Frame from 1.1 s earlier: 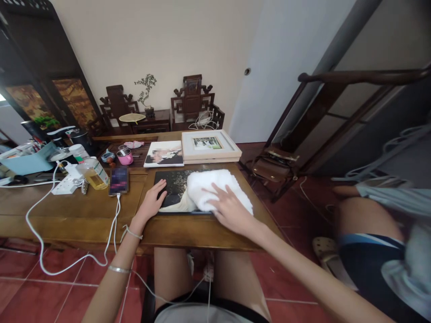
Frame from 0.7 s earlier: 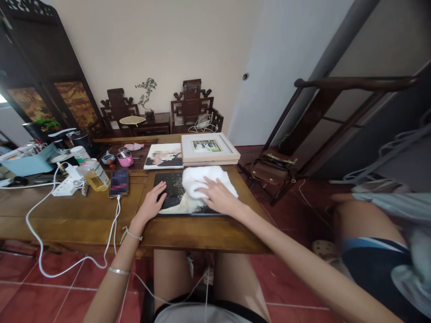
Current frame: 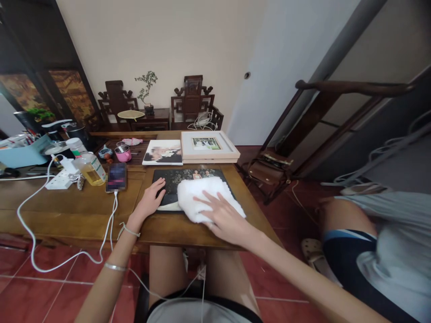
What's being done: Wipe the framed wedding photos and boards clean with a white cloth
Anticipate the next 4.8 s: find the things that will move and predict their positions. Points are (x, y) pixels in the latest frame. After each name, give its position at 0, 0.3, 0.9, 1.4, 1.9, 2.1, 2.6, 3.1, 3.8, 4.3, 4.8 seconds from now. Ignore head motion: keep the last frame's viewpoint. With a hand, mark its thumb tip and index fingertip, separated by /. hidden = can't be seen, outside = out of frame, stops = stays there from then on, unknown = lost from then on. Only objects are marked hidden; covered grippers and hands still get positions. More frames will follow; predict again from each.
white cloth: (207, 197) (194, 169) (205, 193) (194, 178) (204, 182) (187, 175) (202, 195) (170, 168) (222, 187) (215, 179) (222, 196)
left hand: (166, 190)/(168, 183) (165, 190)/(168, 182) (165, 190)/(168, 183) (165, 190)/(168, 182) (166, 190)/(169, 182) (159, 183)/(162, 175) (167, 190)/(168, 181) stops
right hand: (207, 220)/(195, 216) (186, 180)/(183, 176) (206, 211)/(197, 211) (186, 193)/(180, 189) (198, 197)/(191, 192) (179, 190)/(173, 185) (200, 213)/(193, 210) (158, 175)/(156, 173) (219, 203)/(212, 200) (212, 190)/(207, 186) (220, 214)/(213, 213)

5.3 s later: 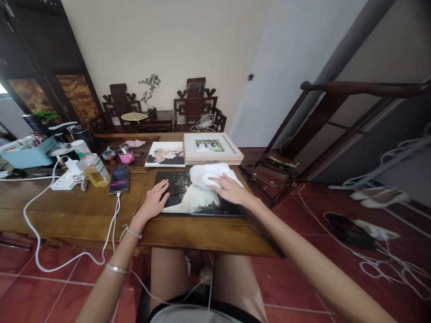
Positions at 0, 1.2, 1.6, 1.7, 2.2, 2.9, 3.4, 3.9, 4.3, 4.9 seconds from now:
white cloth: (213, 177) (207, 179) (207, 210) (202, 193) (197, 184) (192, 171) (204, 208) (206, 174) (185, 203) (210, 177)
left hand: (168, 193)/(172, 184) (169, 193)/(172, 183) (168, 193)/(172, 184) (168, 193)/(171, 184) (169, 193)/(171, 183) (168, 193)/(171, 183) (169, 193)/(172, 183) (167, 189)/(170, 181) (156, 182)/(161, 175) (169, 192)/(172, 185)
right hand: (209, 186)/(203, 184) (199, 190)/(193, 188) (207, 233)/(196, 232) (198, 210)/(189, 206) (191, 199)/(184, 195) (183, 179)/(178, 175) (204, 231)/(190, 228) (192, 184)/(189, 179) (186, 229)/(171, 227) (196, 182)/(191, 181)

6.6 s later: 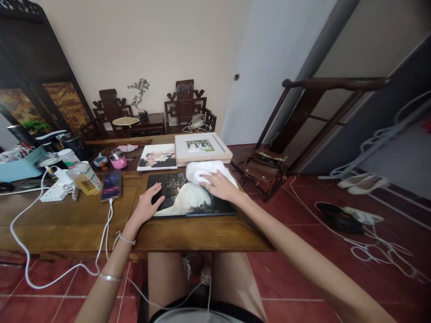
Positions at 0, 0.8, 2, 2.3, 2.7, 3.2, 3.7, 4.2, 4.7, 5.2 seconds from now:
white cloth: (210, 174) (207, 171) (211, 184) (223, 218) (203, 173) (208, 219) (194, 174) (194, 205) (187, 183) (198, 187)
right hand: (202, 183)/(197, 181) (201, 179)/(197, 177) (206, 198)/(201, 195) (227, 241)/(221, 243) (195, 182)/(191, 180) (211, 243)/(204, 245) (186, 186)/(182, 182) (193, 225)/(185, 220) (178, 198)/(173, 193) (189, 199)/(185, 194)

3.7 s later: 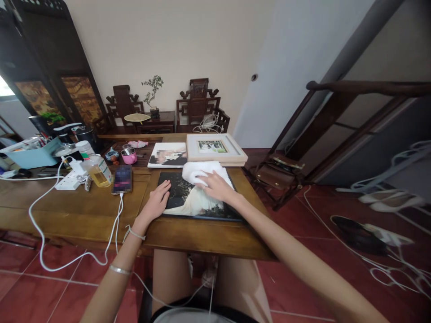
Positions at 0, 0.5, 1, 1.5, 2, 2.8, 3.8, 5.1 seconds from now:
white cloth: (206, 174) (206, 206) (199, 183) (210, 188) (183, 202) (171, 172) (221, 193) (220, 172)
left hand: (170, 192)/(174, 185) (168, 193)/(173, 185) (168, 192)/(174, 185) (168, 193)/(174, 185) (155, 182)/(163, 176) (170, 194)/(174, 187) stops
right hand: (197, 186)/(194, 181) (204, 226)/(196, 220) (189, 197)/(184, 192) (200, 199)/(196, 194) (182, 226)/(172, 223) (161, 174)/(159, 171) (219, 205)/(213, 200) (214, 178)/(209, 176)

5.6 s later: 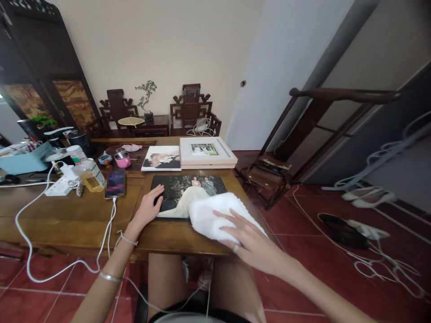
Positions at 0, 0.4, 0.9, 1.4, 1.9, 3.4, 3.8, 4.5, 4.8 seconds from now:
white cloth: (222, 217) (207, 175) (221, 223) (203, 174) (213, 223) (192, 181) (207, 215) (184, 207) (210, 205)
left hand: (163, 196)/(167, 189) (163, 196)/(167, 189) (163, 196)/(167, 190) (163, 196)/(167, 190) (163, 196)/(167, 189) (162, 195)/(166, 187) (161, 196)/(165, 188) (152, 188)/(159, 181) (163, 195)/(166, 189)
right hand: (221, 238)/(213, 234) (201, 180)/(197, 179) (216, 244)/(208, 242) (194, 181)/(192, 182) (209, 244)/(198, 240) (181, 189)/(178, 186) (206, 237)/(197, 235) (179, 230)/(171, 227) (205, 222)/(199, 220)

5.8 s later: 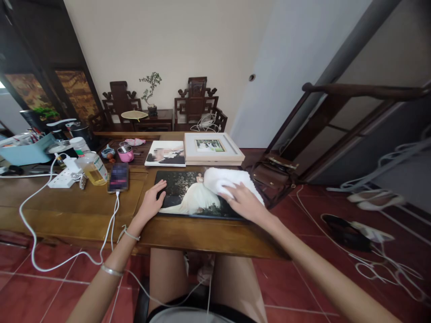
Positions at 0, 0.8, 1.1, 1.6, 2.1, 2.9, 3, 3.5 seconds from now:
white cloth: (230, 184) (218, 172) (228, 201) (214, 177) (211, 213) (199, 190) (200, 204) (199, 177)
right hand: (222, 194)/(217, 192) (211, 179)/(207, 179) (223, 217)/(215, 215) (208, 187)/(203, 184) (206, 233)/(196, 229) (190, 203)/(185, 198) (194, 224)/(185, 219) (189, 184)/(185, 180)

